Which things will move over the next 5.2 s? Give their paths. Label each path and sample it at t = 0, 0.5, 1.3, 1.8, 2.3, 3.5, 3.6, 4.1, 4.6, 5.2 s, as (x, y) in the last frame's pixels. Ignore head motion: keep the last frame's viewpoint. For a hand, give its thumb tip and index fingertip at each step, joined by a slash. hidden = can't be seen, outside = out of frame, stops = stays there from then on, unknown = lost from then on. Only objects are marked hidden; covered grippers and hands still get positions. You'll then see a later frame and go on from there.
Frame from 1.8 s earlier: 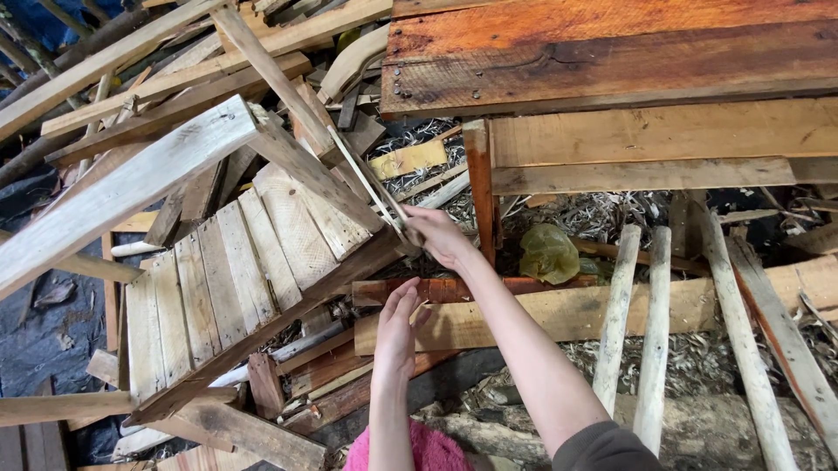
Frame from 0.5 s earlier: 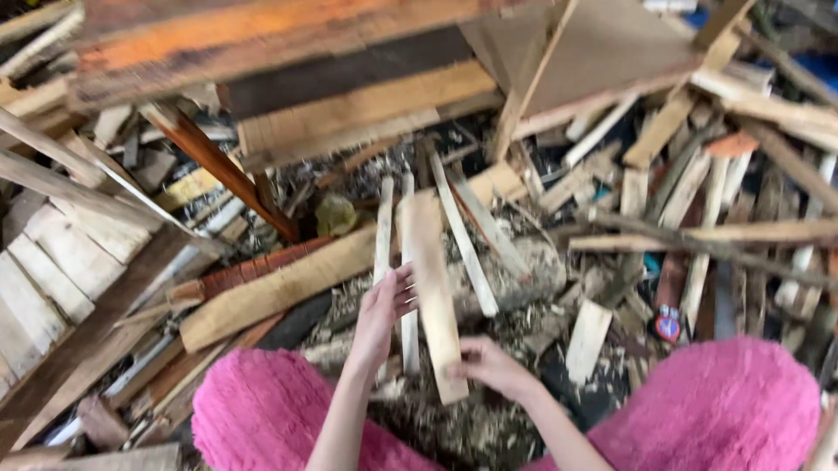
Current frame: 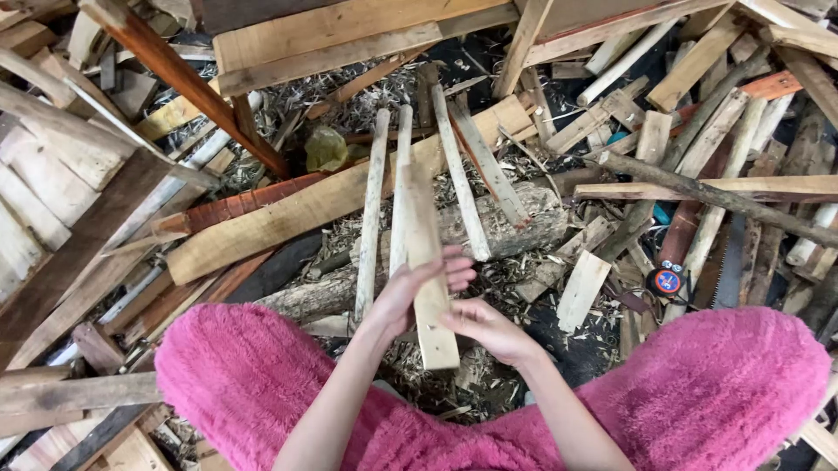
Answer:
short flat wooden slat: (427, 268) (374, 251) (387, 245) (359, 239) (363, 236) (310, 251) (314, 246) (362, 198) (339, 204) (343, 246)
claw hammer with black grip: hidden hidden (745, 382) (753, 377) (813, 341) (597, 290) (587, 290) (486, 290) (483, 294) (473, 295)
peeled white stick: (460, 173) (460, 173) (460, 173) (460, 173) (460, 173) (487, 155) (479, 156) stops
grey batten with orange edge: (488, 164) (488, 164) (488, 164) (488, 164) (488, 164) (504, 146) (497, 145) stops
left hand: (442, 256)/(458, 244) (398, 223)/(384, 215) (351, 218)/(356, 218) (306, 224)/(326, 228) (359, 215)/(347, 209) (308, 221)/(303, 228) (318, 212)/(318, 224) (346, 165)/(341, 166) (296, 180)/(293, 156) (311, 228)/(325, 223)
right hand: (445, 316)/(432, 320) (653, 301)/(645, 270) (707, 393)/(744, 409) (748, 384)/(739, 384) (768, 395)/(774, 367) (584, 296)/(583, 284) (572, 301)/(574, 282) (478, 308)/(477, 285) (455, 295)/(475, 291) (457, 284)/(452, 276)

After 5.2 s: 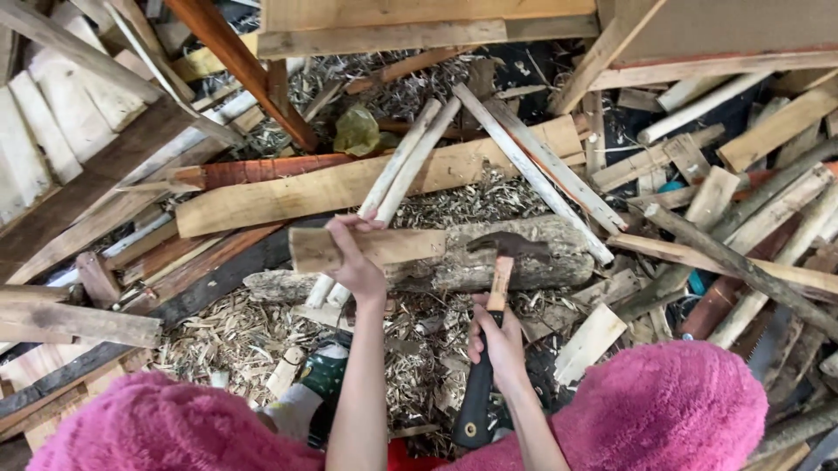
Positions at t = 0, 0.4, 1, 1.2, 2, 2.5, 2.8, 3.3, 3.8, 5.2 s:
short flat wooden slat: (369, 247) (376, 241) (417, 236) (416, 239) (419, 236) (419, 236) (420, 239) (432, 242) (441, 249) (419, 289)
claw hammer with black grip: (491, 324) (476, 333) (502, 328) (515, 327) (520, 325) (519, 324) (520, 322) (523, 323) (525, 321) (523, 330)
left hand: (341, 221)/(356, 218) (354, 208)/(379, 212) (368, 225)/(397, 219) (363, 221)/(390, 205) (395, 230)/(403, 215) (394, 228)/(400, 219) (400, 236)/(406, 223) (412, 241)/(420, 228) (425, 249)/(432, 238) (417, 292)/(418, 312)
right hand: (477, 310)/(474, 298) (459, 314)/(455, 304) (490, 304)/(480, 292) (503, 300)/(492, 288) (512, 299)/(498, 285) (509, 297)/(498, 284) (509, 296)/(498, 284) (512, 296)/(502, 284) (517, 295)/(506, 283) (501, 309)/(500, 301)

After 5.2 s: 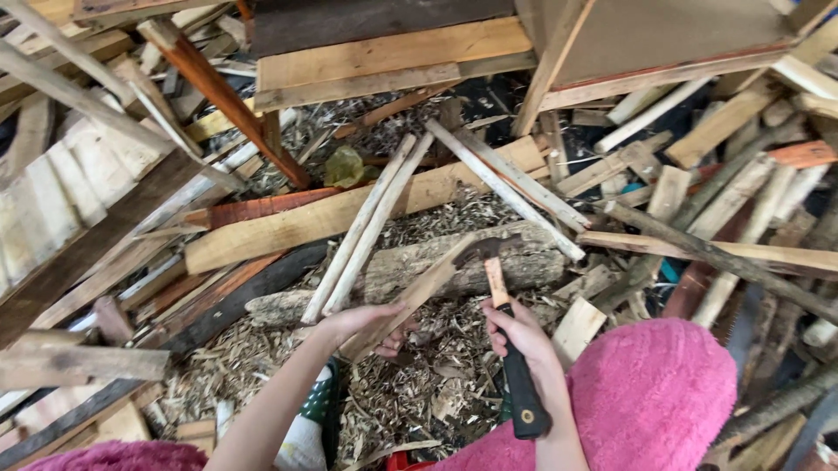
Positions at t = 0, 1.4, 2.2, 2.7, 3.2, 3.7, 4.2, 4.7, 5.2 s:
short flat wooden slat: (410, 298) (455, 283) (410, 280) (399, 269) (431, 263) (476, 285) (442, 268) (452, 269) (450, 241)
claw hammer with black grip: (508, 327) (490, 338) (505, 332) (527, 327) (540, 317) (516, 306) (532, 304) (513, 305) (535, 311)
left hand: (407, 300)/(411, 322) (460, 324)/(454, 309) (381, 318)/(375, 326) (359, 311)/(365, 304) (405, 291)/(399, 299) (475, 300)/(496, 311) (451, 280)/(451, 288) (453, 301)/(457, 307) (434, 285)/(429, 291)
right hand: (486, 309)/(485, 303) (482, 320)/(483, 308) (489, 325)/(494, 291) (509, 332)/(506, 292) (523, 316)/(534, 275) (504, 301)/(521, 272) (522, 291)/(542, 261) (499, 295)/(509, 278) (520, 287)/(517, 280)

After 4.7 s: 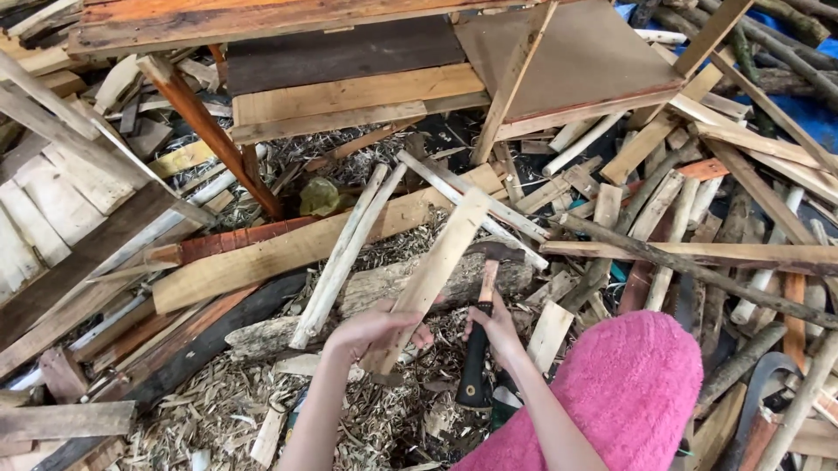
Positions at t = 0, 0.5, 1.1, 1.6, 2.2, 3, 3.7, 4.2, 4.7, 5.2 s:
short flat wooden slat: (427, 281) (420, 258) (431, 263) (434, 260) (426, 257) (439, 262) (440, 260) (440, 266) (430, 274) (417, 268)
claw hammer with black grip: (482, 314) (503, 315) (494, 312) (496, 317) (508, 314) (505, 316) (506, 316) (500, 318) (494, 331) (492, 330)
left hand: (430, 310)/(433, 317) (408, 300)/(403, 308) (412, 308)/(411, 312) (416, 306)/(414, 298) (403, 306)/(406, 296) (413, 307)/(412, 294) (412, 305)/(412, 291) (408, 306)/(413, 285) (408, 306)/(414, 311) (383, 302)/(382, 304)
right hand: (468, 305)/(476, 289) (487, 295)/(484, 289) (480, 308)/(480, 295) (484, 315)/(482, 295) (494, 318)/(494, 293) (491, 320)/(492, 291) (491, 321)/(498, 290) (483, 317)/(489, 295) (481, 338)/(475, 329) (483, 308)/(480, 328)

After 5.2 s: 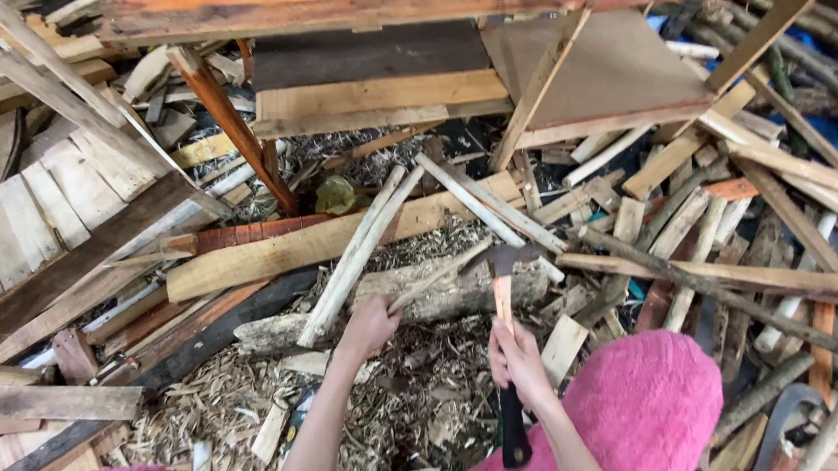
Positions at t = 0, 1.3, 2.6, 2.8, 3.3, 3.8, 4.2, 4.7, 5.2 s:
short flat wooden slat: (432, 279) hidden (452, 313) (453, 312) (390, 296) (369, 268) (382, 259) (393, 231) (413, 219)
claw hammer with black grip: (507, 347) (507, 305) (486, 310) (486, 310) (486, 313) (477, 318) (480, 331) (469, 335) (466, 331)
left hand: (397, 311)/(395, 312) (398, 323)/(388, 328) (480, 337)/(473, 338) (484, 338)/(474, 339) (383, 289)/(390, 291) (289, 273)/(357, 252) (393, 239)/(376, 226) (397, 195)/(401, 200) (426, 186)/(430, 197)
right hand: (498, 324)/(493, 343) (494, 304)/(508, 309) (471, 307)/(484, 316) (471, 307)/(485, 317) (470, 307)/(475, 315) (458, 315)/(463, 317) (464, 318)/(466, 327) (459, 335)/(471, 334) (461, 335)/(470, 330)

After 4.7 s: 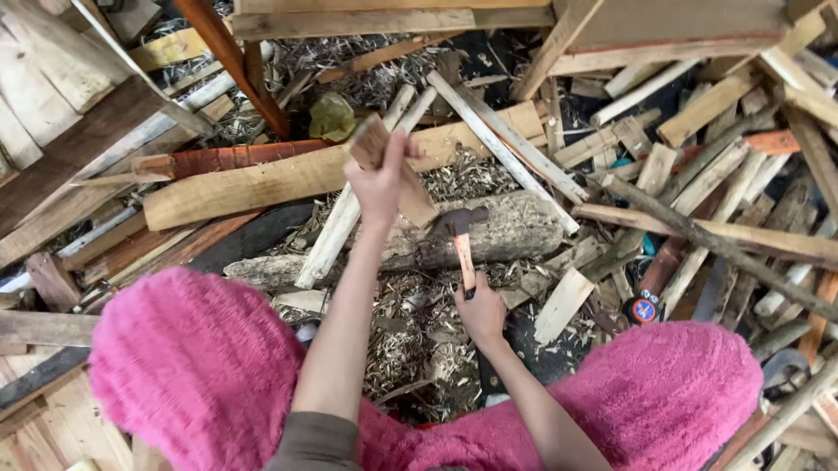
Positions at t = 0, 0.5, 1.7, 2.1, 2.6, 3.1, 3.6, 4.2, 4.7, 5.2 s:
short flat wooden slat: (395, 173) (420, 159) (431, 136) (427, 139) (420, 155) (488, 228) (497, 246) (346, 208) (331, 203) (388, 216)
claw hammer with black grip: (469, 288) (465, 284) (457, 297) (455, 301) (493, 305) (494, 318) (511, 329) (466, 301) (489, 316) (489, 312)
left hand: (402, 127)/(407, 134) (440, 118)/(443, 132) (449, 87)/(446, 96) (436, 87)/(439, 101) (427, 110)/(429, 122) (509, 209)/(513, 211) (515, 243)/(515, 234) (311, 151)/(314, 180) (253, 162)/(283, 159) (348, 175)/(365, 169)
right hand: (458, 288)/(471, 287) (460, 288)/(469, 283) (449, 296)/(458, 286) (446, 296)/(456, 286) (470, 299)/(480, 290) (478, 299)/(473, 286) (493, 290)/(489, 285) (458, 305)/(461, 272) (477, 305)/(474, 273) (478, 294)/(480, 275)

